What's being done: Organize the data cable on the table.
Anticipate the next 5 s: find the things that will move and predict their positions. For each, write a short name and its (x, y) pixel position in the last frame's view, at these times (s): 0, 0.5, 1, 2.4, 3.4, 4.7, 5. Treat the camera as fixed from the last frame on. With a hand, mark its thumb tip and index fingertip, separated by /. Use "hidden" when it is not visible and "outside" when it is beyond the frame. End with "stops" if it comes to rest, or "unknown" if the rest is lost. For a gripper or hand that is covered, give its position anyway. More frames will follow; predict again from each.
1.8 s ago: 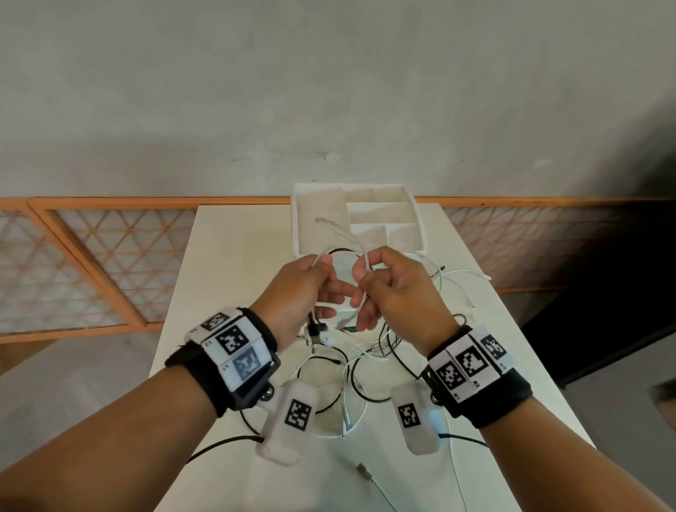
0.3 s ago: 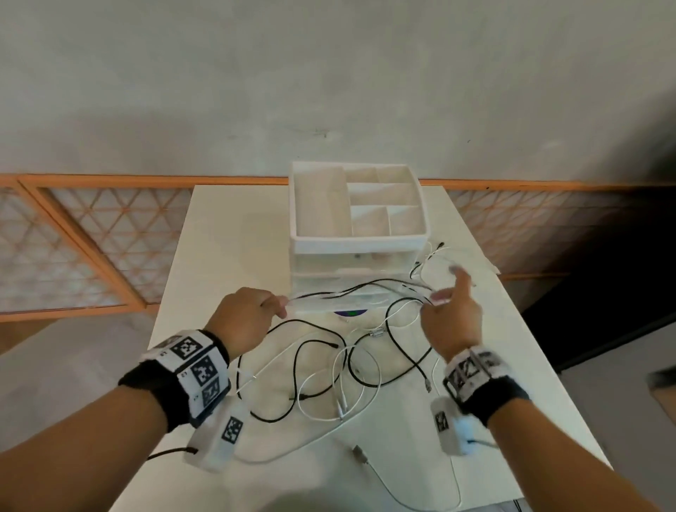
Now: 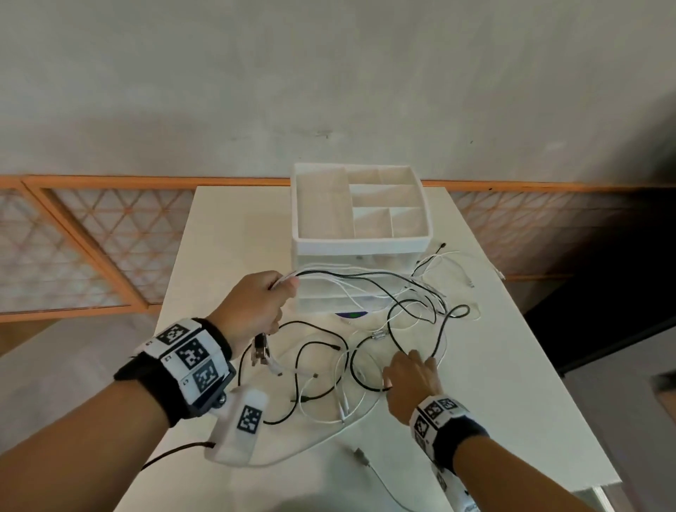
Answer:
bunch of black and white data cables: (364, 301) (348, 290) (342, 279) (362, 300) (351, 323) (322, 301) (341, 295)
left hand: (295, 279)/(291, 295) (281, 255)/(289, 269) (292, 241)/(300, 259) (309, 265)/(289, 293) (283, 318)/(279, 345) (309, 285)/(303, 304) (299, 250)/(292, 276)
right hand: (391, 389)/(384, 381) (376, 255)/(370, 258) (378, 192)/(372, 189) (461, 253)/(464, 239) (357, 435)/(379, 433) (277, 353)/(311, 328) (395, 284)/(425, 299)

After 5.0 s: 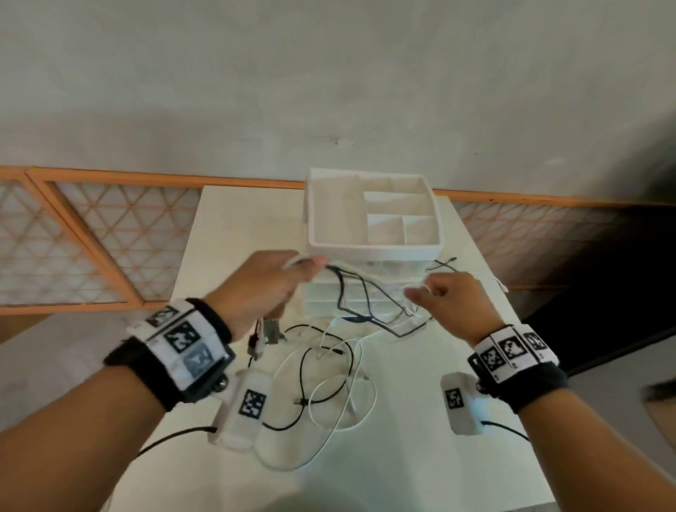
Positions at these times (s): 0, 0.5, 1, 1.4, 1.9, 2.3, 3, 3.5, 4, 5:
bunch of black and white data cables: (359, 301) (383, 299) (396, 275) (399, 299) (377, 289) (362, 320) (368, 288) (377, 319) (368, 271) (372, 294)
left hand: (324, 255)/(316, 281) (320, 262)/(310, 279) (384, 245)/(389, 281) (360, 303)/(331, 337) (377, 275)/(366, 299) (298, 342)/(292, 355) (325, 257)/(322, 272) (326, 316)/(304, 333) (359, 250)/(358, 266) (326, 267)/(319, 284)
right hand: (408, 291)/(438, 307) (504, 192)/(495, 209) (381, 304)/(383, 252) (450, 282)/(449, 278) (372, 307)/(380, 315) (390, 328)/(402, 292) (417, 206)/(412, 238) (498, 217)/(477, 231) (369, 275)/(391, 297) (449, 320)/(428, 293)

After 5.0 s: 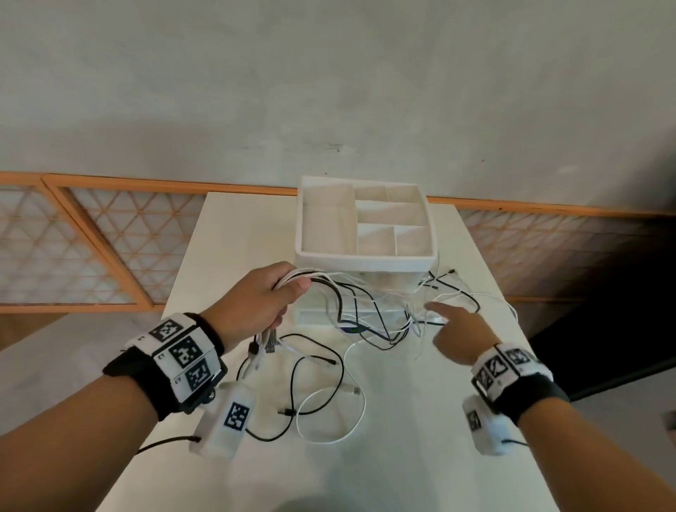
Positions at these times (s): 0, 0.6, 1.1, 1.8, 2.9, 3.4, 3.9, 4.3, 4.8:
bunch of black and white data cables: (354, 306) (349, 334) (360, 325) (336, 295) (361, 304) (371, 320) (372, 319) (368, 317) (358, 321)
left hand: (307, 278)/(299, 295) (292, 352)/(272, 368) (302, 322)/(281, 340) (330, 283)/(337, 284) (305, 265)/(307, 282) (311, 294)/(295, 310) (302, 279)/(284, 303) (299, 283)/(300, 300) (325, 305)/(321, 331)
right hand: (441, 335)/(422, 306) (399, 318)/(399, 319) (355, 432)/(355, 424) (364, 296)/(348, 300) (414, 302)/(424, 310) (523, 178)/(502, 216) (479, 179)/(489, 180) (443, 352)/(428, 312) (370, 332)/(383, 336)

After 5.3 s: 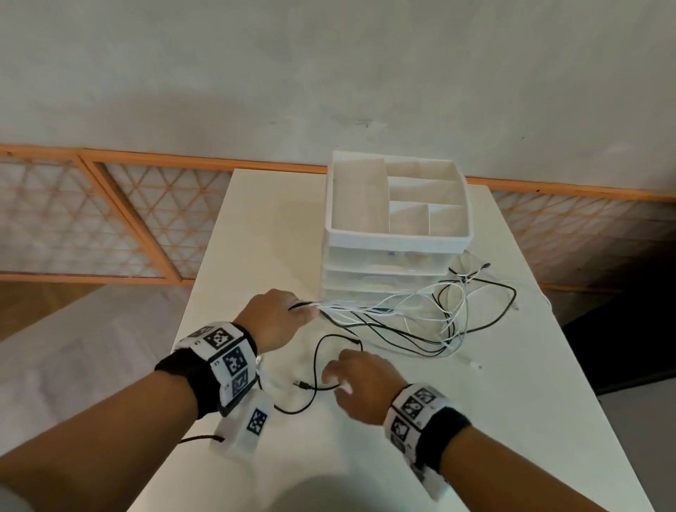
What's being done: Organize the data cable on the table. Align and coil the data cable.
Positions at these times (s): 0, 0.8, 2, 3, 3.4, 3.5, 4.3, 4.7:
bunch of black and white data cables: (396, 322) (397, 293) (393, 292) (407, 308) (408, 308) (408, 306) (434, 295) (424, 302)
left hand: (314, 303)/(293, 325) (360, 286)/(353, 295) (333, 256)/(313, 279) (382, 290)/(374, 289) (377, 287)/(364, 289) (380, 285)/(374, 271) (376, 310)/(366, 260) (349, 252)/(363, 270)
right hand: (337, 385)/(324, 372) (360, 338)/(352, 335) (477, 304)/(490, 268) (386, 285)/(366, 264) (375, 293)/(369, 275) (382, 272)/(373, 260) (420, 262)/(410, 211) (401, 283)/(387, 231)

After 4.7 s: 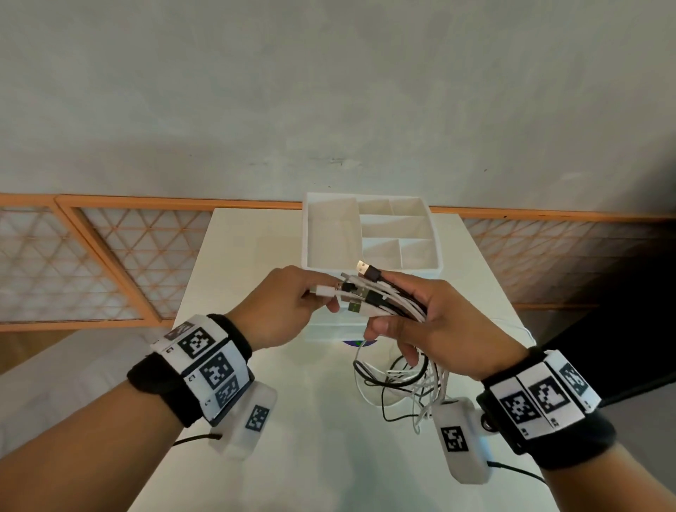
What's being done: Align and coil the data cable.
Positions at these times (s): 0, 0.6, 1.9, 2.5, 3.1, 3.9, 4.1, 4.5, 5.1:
bunch of black and white data cables: (396, 338) (394, 349) (395, 347) (388, 349) (386, 353) (386, 365) (384, 363) (376, 358) (380, 363)
left hand: (324, 291)/(338, 309) (334, 308)/(354, 271) (322, 298)/(318, 277) (339, 279)/(330, 282) (348, 267)/(333, 292) (348, 304)/(342, 301) (344, 308)/(336, 296) (328, 309)/(330, 285) (318, 302)/(320, 305)
right hand: (372, 321)/(356, 272) (371, 335)/(349, 290) (365, 322)/(380, 300) (350, 322)/(368, 301) (349, 335)/(365, 314) (356, 309)/(352, 313) (369, 304)/(363, 315) (379, 291)/(366, 294) (384, 292)/(372, 298)

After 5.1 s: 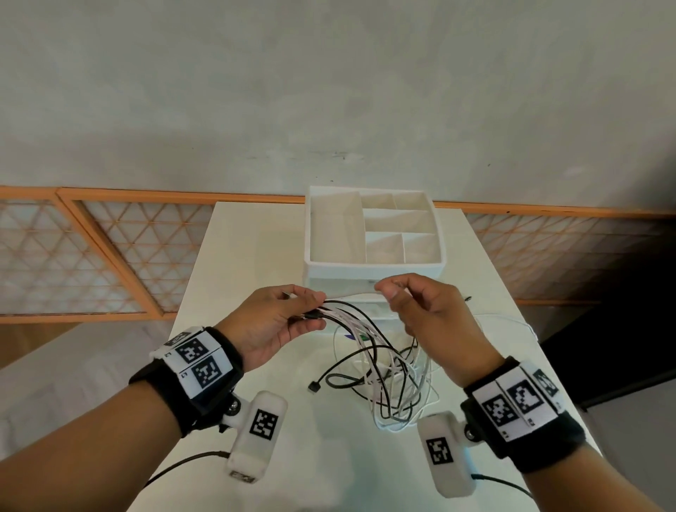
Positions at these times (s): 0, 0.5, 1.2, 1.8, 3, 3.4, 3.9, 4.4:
bunch of black and white data cables: (382, 357) (373, 373) (362, 354) (362, 377) (367, 385) (376, 386) (404, 363) (396, 358)
left hand: (321, 296)/(323, 298) (348, 308)/(344, 291) (327, 288)/(330, 277) (327, 300)/(337, 297) (354, 293)/(353, 314) (376, 313)/(364, 298) (355, 462)/(358, 448) (344, 325)/(336, 326)
right hand: (388, 286)/(375, 292) (341, 283)/(332, 292) (352, 302)/(335, 294) (322, 332)/(314, 296) (315, 340)/(345, 243) (319, 355)/(336, 350) (406, 278)/(419, 303) (382, 285)/(386, 313)

